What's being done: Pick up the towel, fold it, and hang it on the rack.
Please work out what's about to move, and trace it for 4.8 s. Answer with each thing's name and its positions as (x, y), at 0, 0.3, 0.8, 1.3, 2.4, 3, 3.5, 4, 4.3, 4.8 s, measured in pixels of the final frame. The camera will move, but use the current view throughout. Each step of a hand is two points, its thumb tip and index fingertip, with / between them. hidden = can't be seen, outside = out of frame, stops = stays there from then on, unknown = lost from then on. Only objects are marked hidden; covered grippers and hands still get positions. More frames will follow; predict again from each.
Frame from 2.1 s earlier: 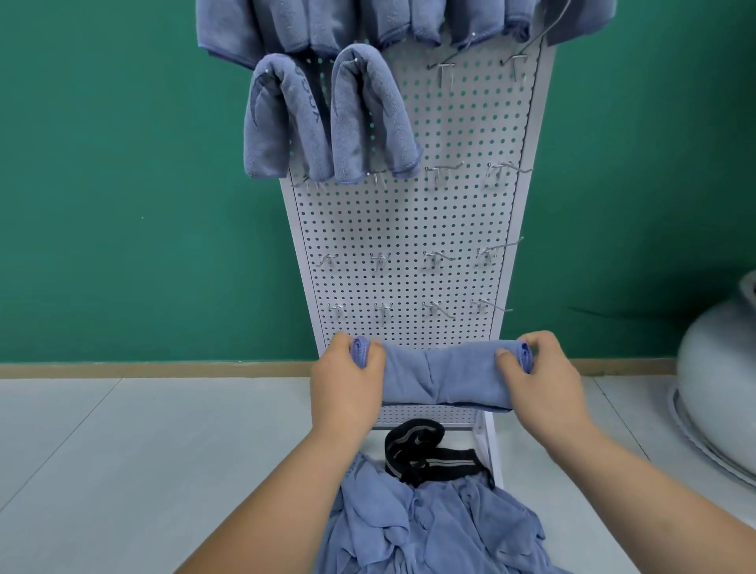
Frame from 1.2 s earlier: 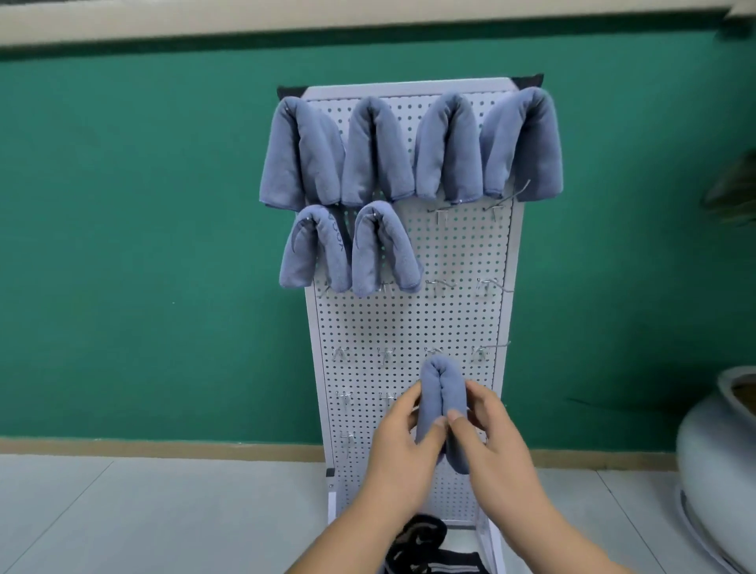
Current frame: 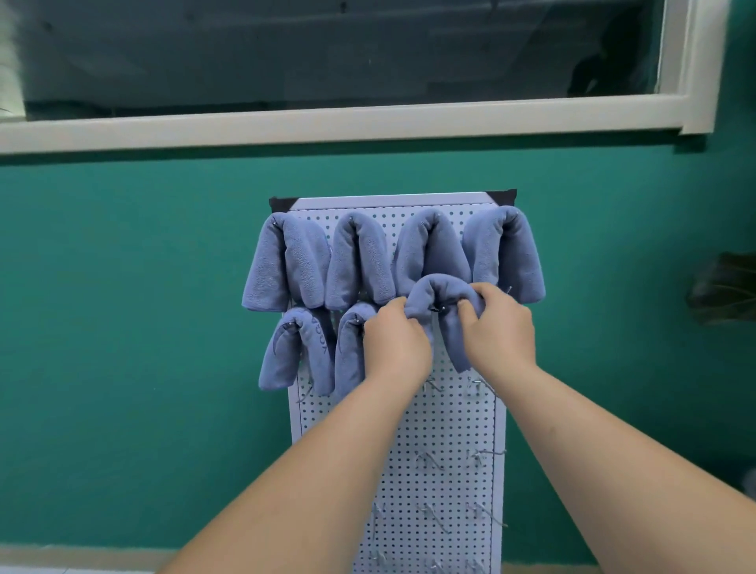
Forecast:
blue towel: (445, 296) (436, 319) (459, 334) stops
left hand: (407, 317)/(418, 323) (416, 355)/(425, 365) (418, 527)/(412, 492) outside outside outside outside outside outside outside
right hand: (467, 300)/(459, 298) (454, 345)/(454, 349) (448, 518)/(460, 468) outside outside outside outside outside outside outside

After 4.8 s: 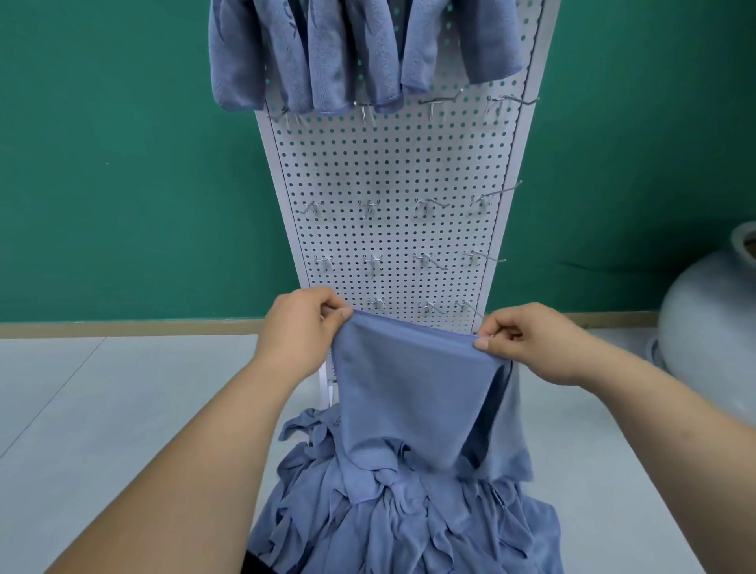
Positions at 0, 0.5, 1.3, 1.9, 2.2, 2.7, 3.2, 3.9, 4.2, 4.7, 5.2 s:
blue towel: (425, 396) (428, 375) (426, 355) (422, 421) (412, 367) (414, 413) (427, 402) (435, 416) (416, 392) (364, 366) (425, 425)
left hand: (343, 309)/(345, 315) (387, 326)/(389, 309) (360, 312)/(361, 309) (412, 331)/(415, 336) (370, 312)/(375, 317) (394, 329)/(398, 310) (422, 326)/(428, 309) (415, 329)/(417, 327) (348, 297)/(352, 296) (378, 309)/(382, 310) (410, 321)/(416, 320)
right hand: (476, 344)/(488, 350) (459, 329)/(459, 336) (501, 328)/(489, 326) (468, 349)/(456, 349) (490, 341)/(492, 347) (457, 352)/(443, 339) (433, 330)/(450, 327) (434, 345)/(436, 338) (488, 348)/(484, 352) (437, 372)/(425, 355) (423, 357)/(432, 335)

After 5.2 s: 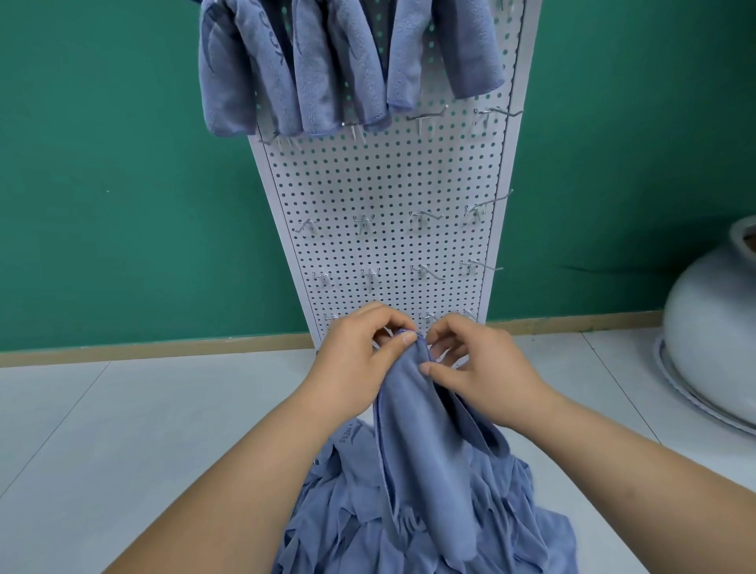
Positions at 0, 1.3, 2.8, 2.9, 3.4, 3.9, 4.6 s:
blue towel: (428, 440) (412, 365) (428, 348) (432, 344) (441, 374) (430, 405) (425, 391)
left hand: (408, 335)/(413, 333) (315, 310)/(320, 312) (308, 276)/(319, 282) (309, 275)/(323, 284) (415, 321)/(412, 321) (424, 331)/(429, 325) (390, 340)/(391, 333)
right hand: (423, 370)/(431, 348) (517, 348)/(496, 360) (543, 269)/(533, 279) (547, 261)/(535, 273) (452, 314)/(453, 311) (436, 335)/(431, 321) (478, 338)/(477, 340)

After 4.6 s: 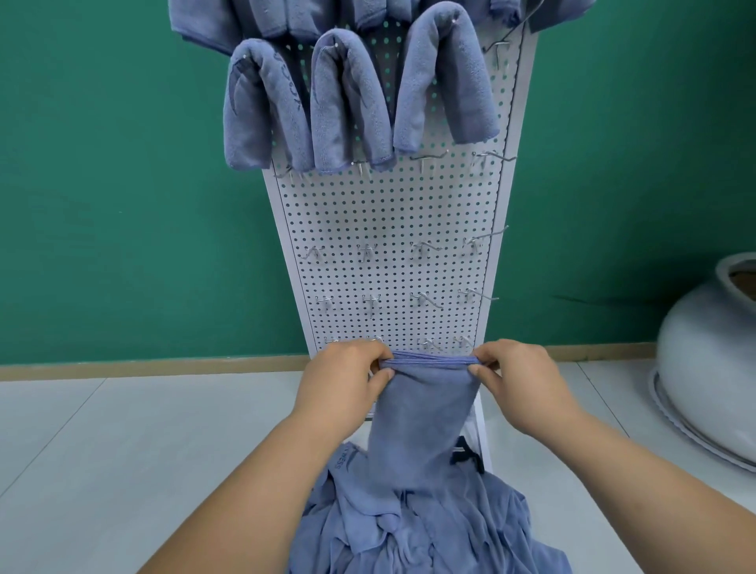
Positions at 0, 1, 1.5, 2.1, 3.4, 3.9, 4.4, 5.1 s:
blue towel: (423, 417) (439, 442) (425, 419) (413, 369) (434, 363) (437, 344) (439, 328) (491, 264)
left hand: (390, 365)/(391, 358) (427, 389)/(428, 377) (400, 335)/(406, 337) (312, 330)/(319, 343) (356, 358)/(358, 356) (348, 331)/(345, 336) (406, 355)/(394, 339) (487, 287)/(482, 241)
right hand: (474, 365)/(474, 367) (429, 373)/(432, 362) (437, 418)/(434, 393) (494, 366)/(505, 372) (516, 361)/(515, 357) (517, 336)/(527, 333) (465, 345)/(483, 339) (509, 282)/(510, 248)

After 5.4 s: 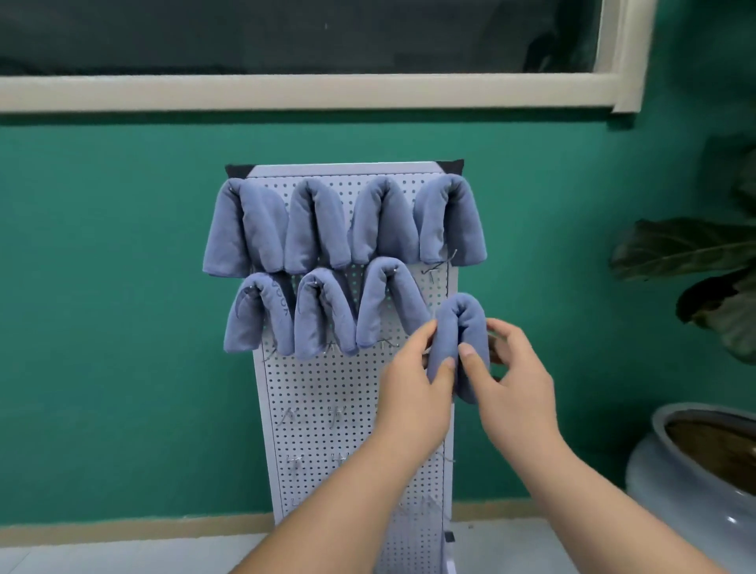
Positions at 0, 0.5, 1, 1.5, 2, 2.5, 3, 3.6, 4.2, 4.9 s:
blue towel: (459, 329) (466, 230) (457, 242) (452, 279) (452, 299) stops
left hand: (448, 359)/(447, 320) (426, 253)/(450, 247) (428, 268)/(438, 271) (439, 316)/(435, 328) outside/(389, 539) outside outside outside outside outside
right hand: (466, 347)/(476, 329) (487, 241)/(485, 229) (474, 249)/(473, 244) (462, 323)/(460, 300) (446, 563)/(449, 521) outside outside outside outside outside

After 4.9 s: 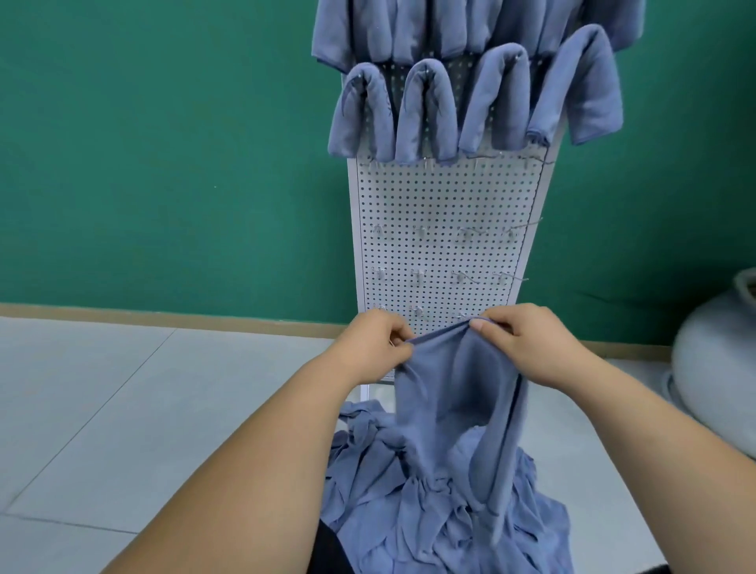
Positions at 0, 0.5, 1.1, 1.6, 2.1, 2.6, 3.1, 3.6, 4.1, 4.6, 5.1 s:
blue towel: (461, 402) (464, 393) (462, 394) (468, 355) (437, 367) (423, 342) (417, 372) (432, 351) (444, 381) (452, 370) (421, 360)
left hand: (405, 350)/(411, 351) (373, 312)/(371, 322) (447, 323)/(451, 326) (402, 314)/(407, 307) (406, 305)/(408, 308) (398, 311)/(403, 301) (419, 310)/(417, 296) (433, 308)/(436, 299) (437, 311)/(437, 300) (438, 320)/(439, 321) (355, 286)/(357, 290)
right hand: (475, 320)/(493, 341) (514, 340)/(523, 352) (469, 329)/(476, 337) (496, 316)/(498, 319) (471, 318)/(477, 320) (453, 301)/(443, 296) (449, 320)/(427, 310) (440, 312)/(454, 319) (454, 320)/(456, 324) (446, 325)/(453, 324) (486, 333)/(497, 334)

